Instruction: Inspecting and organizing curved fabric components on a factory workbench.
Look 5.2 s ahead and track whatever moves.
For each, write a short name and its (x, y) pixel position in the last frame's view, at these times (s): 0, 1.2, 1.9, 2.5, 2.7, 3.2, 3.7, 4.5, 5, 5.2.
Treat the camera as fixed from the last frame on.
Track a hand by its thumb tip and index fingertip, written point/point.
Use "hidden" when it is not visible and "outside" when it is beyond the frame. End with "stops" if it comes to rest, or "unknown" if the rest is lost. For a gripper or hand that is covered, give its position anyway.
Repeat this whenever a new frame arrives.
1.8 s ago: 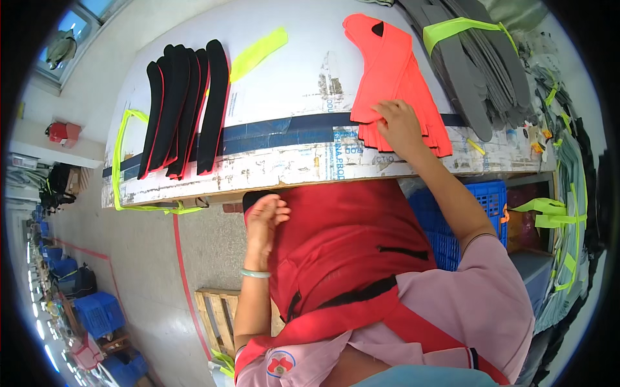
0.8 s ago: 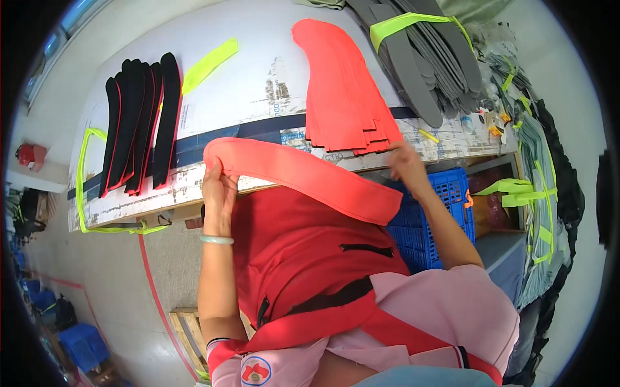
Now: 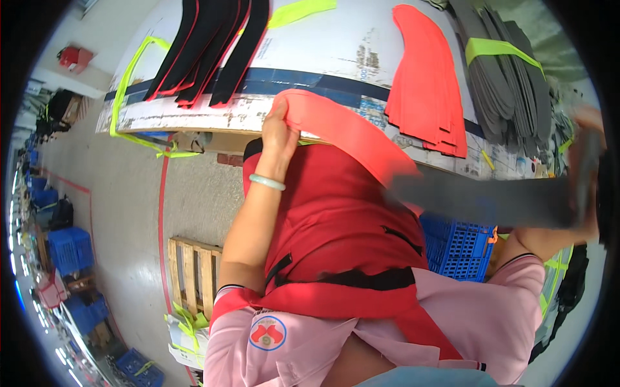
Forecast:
curved red and black fabric sleeve: (356, 135) (322, 159) (362, 155) (355, 165) (348, 165) (357, 170) (340, 162) (256, 165) (247, 163) (242, 167)
curved gray foam strip: hidden (353, 183) (359, 195) (355, 210) (321, 200) (353, 210) (280, 175) (273, 174) (338, 212) (332, 206)
left hand: (281, 99)/(292, 93) (266, 136)/(288, 123) (292, 166)/(304, 157) (292, 180)/(302, 177) (284, 193)/(288, 198) (281, 178)/(283, 173) (276, 194)/(288, 195) (258, 165)/(263, 152) (260, 152)/(276, 153) (261, 153)/(274, 155)

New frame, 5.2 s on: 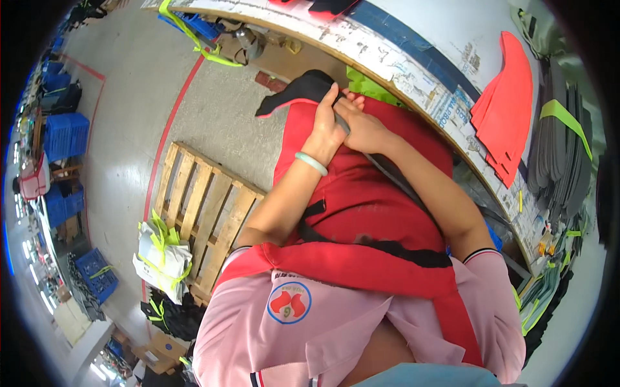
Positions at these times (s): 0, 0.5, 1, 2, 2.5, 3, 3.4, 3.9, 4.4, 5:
curved red and black fabric sleeve: (305, 87) (300, 83) (294, 84) (287, 78) (291, 79) (289, 75) (289, 76) (294, 72) (298, 76) (294, 71)
curved gray foam strip: (383, 166) (344, 141) (379, 158) (350, 140) (376, 154) (350, 135) (347, 137) (377, 159) (377, 157) (345, 127)
right hand: (347, 132)/(334, 108) (344, 143)/(333, 119) (346, 131)/(338, 117) (350, 147)/(335, 119) (341, 129)/(338, 119) (348, 140)/(337, 117) (344, 141)/(339, 125) (346, 135)/(341, 120) (347, 134)/(335, 111) (350, 140)/(337, 111)

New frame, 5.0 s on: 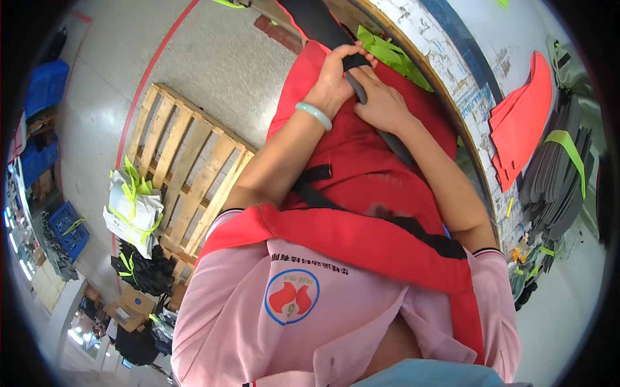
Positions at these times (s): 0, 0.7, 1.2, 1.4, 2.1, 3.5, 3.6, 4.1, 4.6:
curved red and black fabric sleeve: (318, 21) (322, 24) (320, 25) (322, 23) (323, 25) (317, 24) (321, 24) (331, 25) (331, 25)
curved gray foam strip: (360, 93) (363, 102) (380, 127) (361, 101) (359, 99) (350, 85) (351, 93) (360, 101) (348, 87)
right hand: (363, 108)/(355, 75) (363, 110)/(353, 75) (358, 96)/(351, 75) (360, 111)/(352, 79) (362, 113)/(354, 84) (357, 99)/(352, 80) (358, 107)/(354, 84) (367, 102)/(354, 81) (359, 108)/(352, 88)

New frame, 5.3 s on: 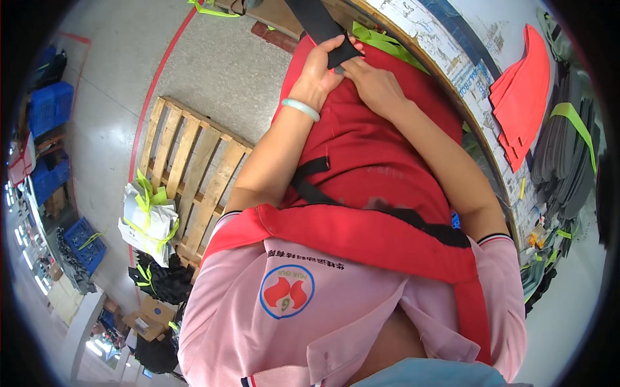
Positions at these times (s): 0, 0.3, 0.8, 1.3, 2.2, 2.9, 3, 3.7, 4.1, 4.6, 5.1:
curved red and black fabric sleeve: (312, 15) (305, 18) (288, 27) (423, 46) (455, 48) (391, 97) (388, 93) (413, 127) (409, 130) (409, 147) (411, 148)
left hand: (340, 37)/(351, 38) (337, 38)/(347, 39) (325, 74)/(337, 64) (398, 119)/(391, 137) (381, 155)/(367, 169) (313, 42)/(317, 36) (345, 64)/(344, 54) (348, 69)/(330, 71) (326, 46)/(338, 55) (337, 90)/(345, 82) (336, 81)/(340, 72)
right hand: (352, 76)/(345, 66) (353, 79)/(345, 71) (361, 55)/(343, 34) outside outside (336, 166)/(326, 163) (355, 96)/(348, 78) (375, 67)/(372, 63) (370, 82)/(366, 75) (366, 101)/(363, 96) (376, 94)/(375, 91)

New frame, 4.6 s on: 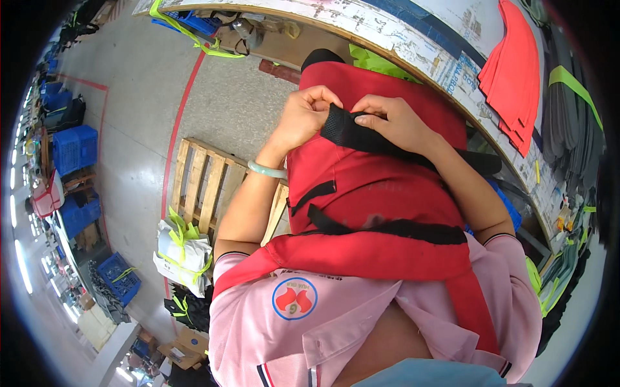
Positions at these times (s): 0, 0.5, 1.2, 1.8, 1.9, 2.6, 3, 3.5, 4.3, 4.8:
curved red and black fabric sleeve: (409, 155) (412, 156) (412, 149) (393, 51) (368, 43) (286, 68) (284, 97) (243, 102) (330, 164) (359, 152)
left hand: (335, 114)/(340, 106) (333, 106)/(334, 98) (356, 116)/(356, 105) (330, 100)/(333, 98) (322, 90)/(326, 89) (317, 88)/(329, 79) (209, 57)/(219, 55) (276, 22)/(279, 28) (382, 108)/(381, 119) (409, 106)/(409, 111)
right hand: (361, 120)/(358, 116) (369, 111)/(369, 108) (365, 94)/(373, 105) (376, 83)/(381, 78) (385, 66)/(387, 61) (340, 117)/(340, 117) (346, 136)/(344, 133) (337, 28)/(330, 19) (382, 65)/(377, 89) (487, 110)/(483, 105)

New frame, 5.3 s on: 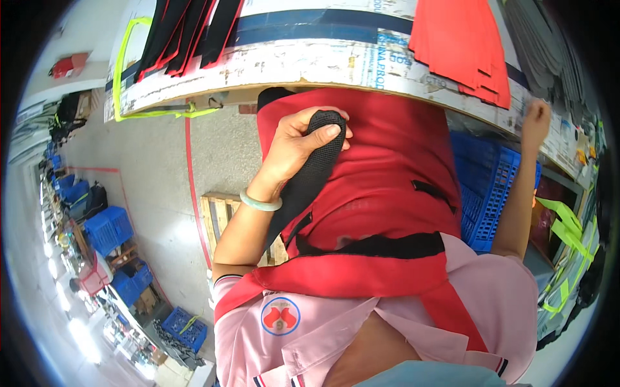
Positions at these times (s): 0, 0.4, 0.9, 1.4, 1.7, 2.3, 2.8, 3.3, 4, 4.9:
curved red and black fabric sleeve: (295, 198) (285, 203) (281, 210) (275, 217) (231, 224) (281, 223) (235, 228) (278, 224) (286, 224) (293, 188)
small yellow-handled awl: (459, 116) (346, 134) (331, 158) (327, 164) (324, 168) (383, 154) (325, 175) (320, 159) (349, 208) (518, 122)
left hand: (339, 128)/(344, 120) (324, 147)/(328, 138) (324, 167)/(328, 156) (314, 166)/(317, 157) (322, 175)/(322, 165) (318, 173)/(321, 166) (326, 181)/(327, 171) (319, 173)/(320, 165) (310, 165)/(315, 158) (326, 107)/(327, 89)
right hand: (535, 101)/(533, 97) (357, 141)/(354, 141) (338, 160)/(336, 165) (352, 155)/(356, 163) (336, 163)/(338, 163) (347, 106)/(347, 121) (337, 172)/(346, 172) (333, 154)/(342, 166) (327, 162)/(326, 179) (354, 127)/(344, 123)

